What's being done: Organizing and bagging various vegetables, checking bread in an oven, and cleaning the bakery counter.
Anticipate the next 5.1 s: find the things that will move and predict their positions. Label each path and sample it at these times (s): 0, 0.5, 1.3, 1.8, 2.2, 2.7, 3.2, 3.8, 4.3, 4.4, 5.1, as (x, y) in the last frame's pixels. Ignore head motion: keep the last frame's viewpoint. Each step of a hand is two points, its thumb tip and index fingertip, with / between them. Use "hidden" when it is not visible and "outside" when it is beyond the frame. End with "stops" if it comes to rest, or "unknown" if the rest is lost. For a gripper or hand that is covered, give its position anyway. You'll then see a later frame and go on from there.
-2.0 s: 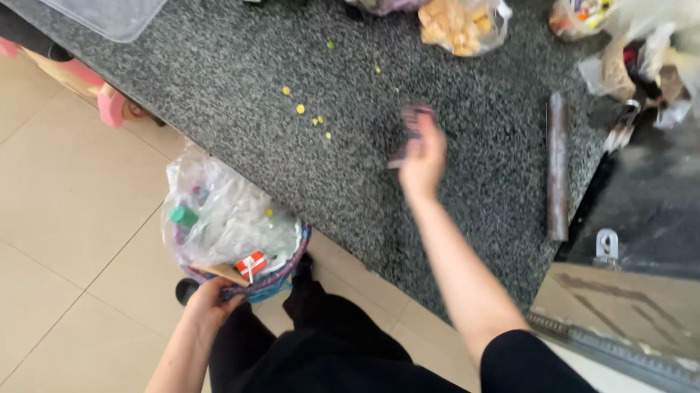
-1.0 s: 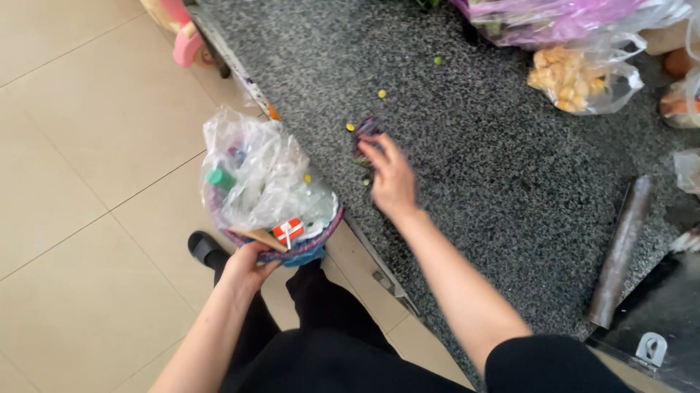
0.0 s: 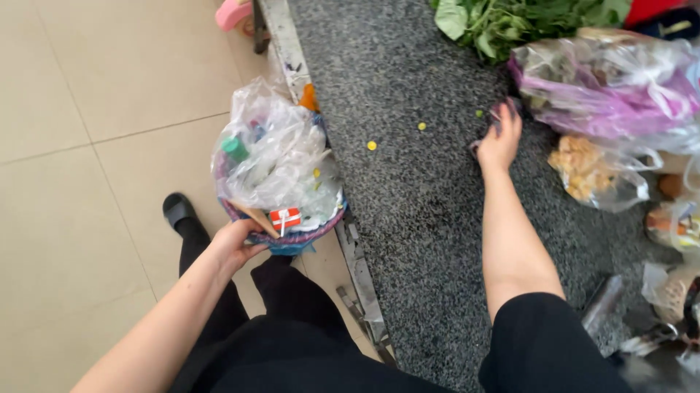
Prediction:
purple woven waste basket with plastic liner: (279, 175) (258, 175) (258, 175) (253, 150) (239, 136) (242, 131) (212, 135) (214, 154) (249, 235) (264, 255) (329, 293)
purple striped cleaning cloth: (495, 120) (306, 159) (293, 162) (476, 88) (272, 122) (382, 61) (383, 122) stops
left hand: (259, 226)/(260, 217) (250, 227)/(252, 218) (255, 226)/(258, 213) (240, 207)/(245, 198) (235, 194)/(239, 189) (241, 192)/(244, 187) (218, 199)/(219, 189) (191, 211)/(197, 208) (209, 269)/(216, 262) (219, 280)/(224, 275) (304, 292)/(309, 284)
right hand: (495, 127)/(504, 103) (323, 182)/(300, 155) (308, 197)/(291, 167) (468, 87)/(478, 65) (293, 150)/(268, 122) (377, 77)/(377, 47) (322, 57)/(318, 21) (331, 53)/(326, 23) (420, 317)/(449, 296) (430, 363)/(463, 336) outside

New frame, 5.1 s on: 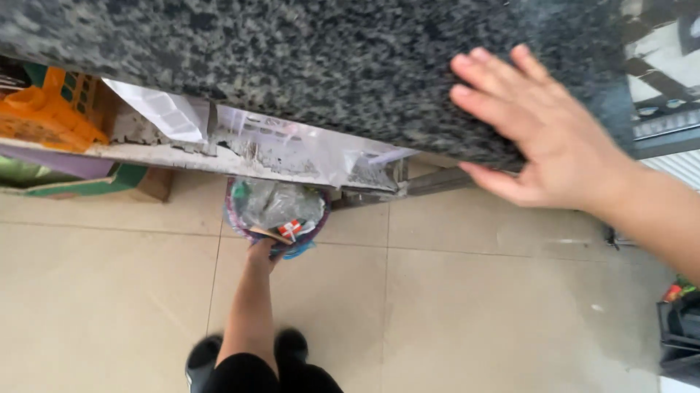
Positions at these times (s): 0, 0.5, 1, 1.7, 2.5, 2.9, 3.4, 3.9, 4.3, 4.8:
purple woven waste basket with plastic liner: (278, 210) (255, 184) stops
left hand: (276, 236)/(272, 226) (265, 251)/(228, 241) (265, 147)/(181, 9) (266, 145)/(171, 7) (248, 151)/(166, 13) (257, 131)/outside outside outside outside outside
right hand: (471, 164)/(459, 87) (462, 194)/(445, 131) (438, 202)/(417, 142) (433, 196)/(409, 141) outside (455, 36)/(474, 33) (143, 299)/(147, 253) (22, 135)/(68, 139) (22, 143)/(62, 147) (61, 100)/(99, 103)

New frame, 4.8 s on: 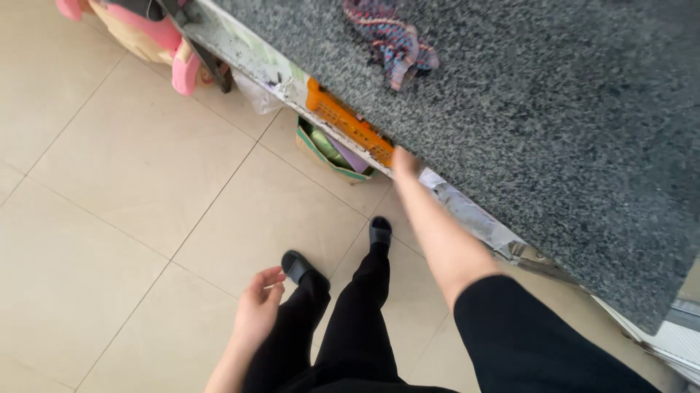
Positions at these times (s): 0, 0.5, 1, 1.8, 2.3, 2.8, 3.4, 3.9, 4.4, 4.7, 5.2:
purple striped cleaning cloth: (392, 42) (370, 33) (448, 59) (556, 65) outside (505, 118) (472, 118) (466, 81) (451, 30) outside (559, 113)
left hand: (279, 285)/(279, 270) (318, 225)/(321, 212) (386, 79)/(378, 71) (622, 4)/outside outside (412, 144)/(402, 130) (429, 113)/(444, 90) (397, 100)/(407, 68) (293, 81)/(297, 54) (303, 69)/(312, 41) (417, 112)/(432, 89)
right hand: (389, 142)/(399, 147) (380, 61)/(388, 27) (461, 71)/(468, 59) (591, 43)/(610, 14) outside (533, 209)/(526, 200) (515, 136)/(526, 141) (453, 88)/(463, 91) (442, 29)/(455, 11) outside (537, 133)/(559, 108)

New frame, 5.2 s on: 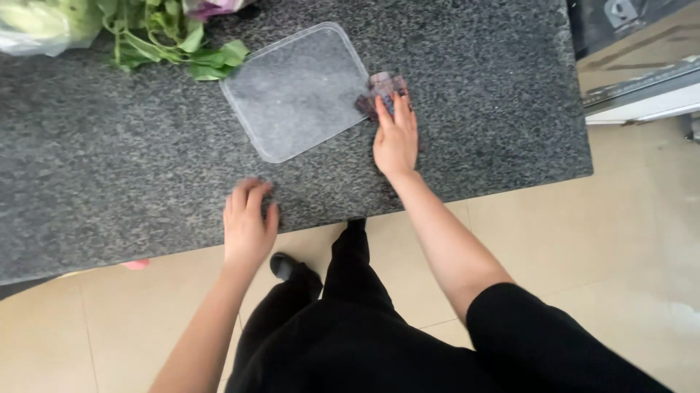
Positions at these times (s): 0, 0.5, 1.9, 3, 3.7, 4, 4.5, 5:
purple striped cleaning cloth: (385, 100) (415, 125) (546, 128) (650, 37) outside (614, 16) (612, 85) (601, 98)
clear rectangular plastic lid: (297, 93) (275, 124) (389, 70) outside (379, 57) (408, 49) (385, 72) (237, 173)
left hand: (273, 208)/(267, 186) (231, 175)/(218, 177) (353, 128)/(351, 117) (409, 66)/(408, 66) (359, 128)/(356, 125) (383, 117)/(383, 113) (360, 139)/(363, 136) (245, 250)/(252, 238)
right hand: (384, 125)/(381, 97) (396, 148)/(403, 122) (513, 155)/(498, 141) (579, 82)/(605, 56) outside (570, 33)/(598, 19) (563, 94)/(596, 83) (359, 161)/(355, 134)

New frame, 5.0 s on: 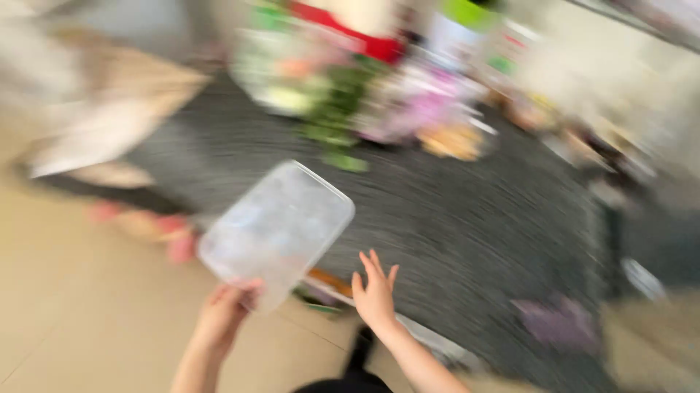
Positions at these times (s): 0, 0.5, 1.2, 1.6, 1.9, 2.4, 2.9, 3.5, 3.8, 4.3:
clear rectangular plastic lid: (277, 231) (52, 388) outside outside outside outside outside outside outside outside
left hand: (242, 285)/(252, 281) outside outside outside outside outside outside outside outside outside
right hand: (360, 273)/(367, 253) (161, 273)/(159, 276) outside outside outside outside outside outside outside outside

